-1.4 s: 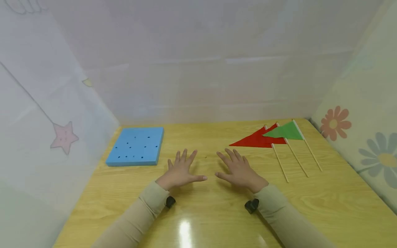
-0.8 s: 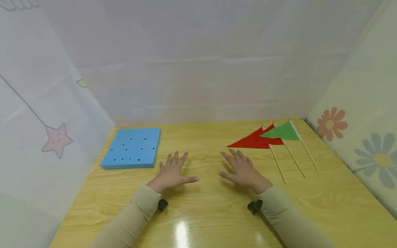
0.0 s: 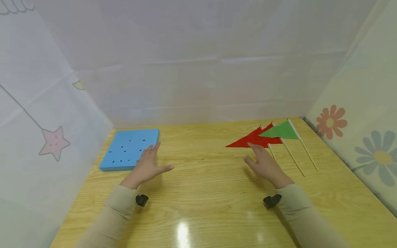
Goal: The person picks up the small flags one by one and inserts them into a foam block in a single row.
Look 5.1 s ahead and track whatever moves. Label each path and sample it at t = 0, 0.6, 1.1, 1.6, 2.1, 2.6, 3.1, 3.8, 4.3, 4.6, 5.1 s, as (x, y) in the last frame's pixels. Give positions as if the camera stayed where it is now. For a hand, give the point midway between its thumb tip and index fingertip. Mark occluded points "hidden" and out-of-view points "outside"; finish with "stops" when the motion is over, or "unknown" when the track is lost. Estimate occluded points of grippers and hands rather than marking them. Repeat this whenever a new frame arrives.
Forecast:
blue foam block with holes: (131, 149) (131, 149) (131, 149) (131, 149) (131, 149) (131, 149) (131, 149) (131, 149) (133, 150) (138, 150) (151, 150)
small red flag: (254, 140) (254, 140) (254, 140) (254, 140) (254, 140) (254, 140) (255, 141) (258, 140) (260, 136) (262, 133) (266, 119)
left hand: (169, 154) (144, 146) (123, 146) (111, 149) (110, 152) (112, 159) (113, 161) (114, 161) (117, 161) (123, 161) (137, 162)
right hand: (251, 151) (266, 152) (276, 151) (284, 153) (287, 156) (284, 163) (285, 164) (287, 163) (284, 162) (281, 160) (275, 150)

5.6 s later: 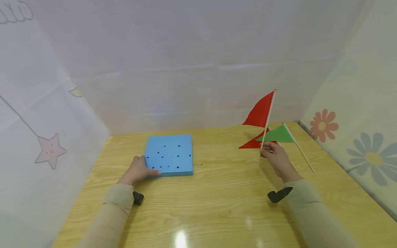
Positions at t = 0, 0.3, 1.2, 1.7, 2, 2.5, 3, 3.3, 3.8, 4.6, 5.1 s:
blue foam block with holes: (169, 155) (175, 155) (187, 155) (193, 154) stops
small red flag: (261, 114) (251, 111) (234, 111) (227, 109) (218, 110) (211, 120) (212, 118) (210, 119) (228, 127) (232, 120) (232, 120)
left hand: (157, 166) (162, 164) (175, 163) (182, 163) stops
right hand: (265, 147) (255, 145) (240, 144) (232, 140) (225, 139) (222, 140) (221, 142) (220, 142) (223, 144) (238, 146) (253, 146)

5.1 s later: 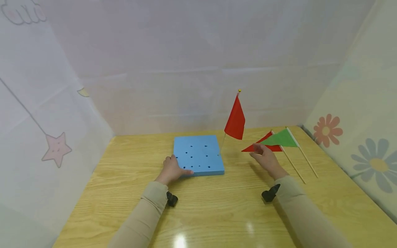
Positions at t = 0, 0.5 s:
right hand: (256, 149) (270, 151)

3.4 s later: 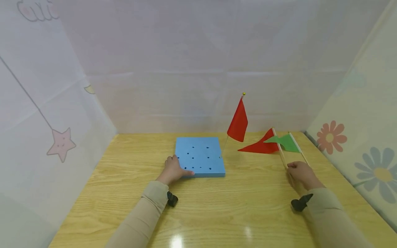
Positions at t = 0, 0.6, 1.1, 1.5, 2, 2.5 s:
small red flag: (267, 145) (266, 138) (265, 128) (268, 117) (270, 111) (258, 106)
right hand: (295, 168) (287, 162) (276, 158) (268, 151) (261, 150) (249, 147)

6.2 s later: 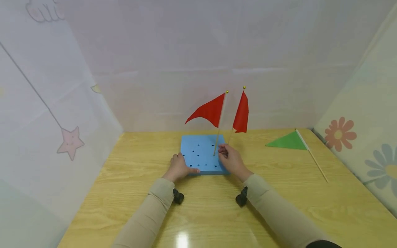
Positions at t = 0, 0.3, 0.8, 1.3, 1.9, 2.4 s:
right hand: (222, 151) (229, 152) (238, 151) (245, 148) (261, 148) (274, 149)

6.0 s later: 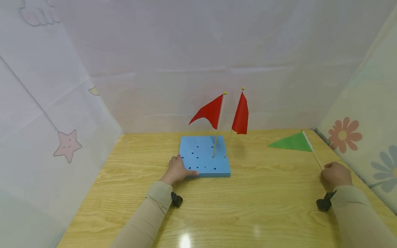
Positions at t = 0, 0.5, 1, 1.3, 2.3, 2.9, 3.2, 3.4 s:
small green flag: hidden hidden hidden (323, 114) (281, 103) (242, 112) (226, 112) (220, 114)

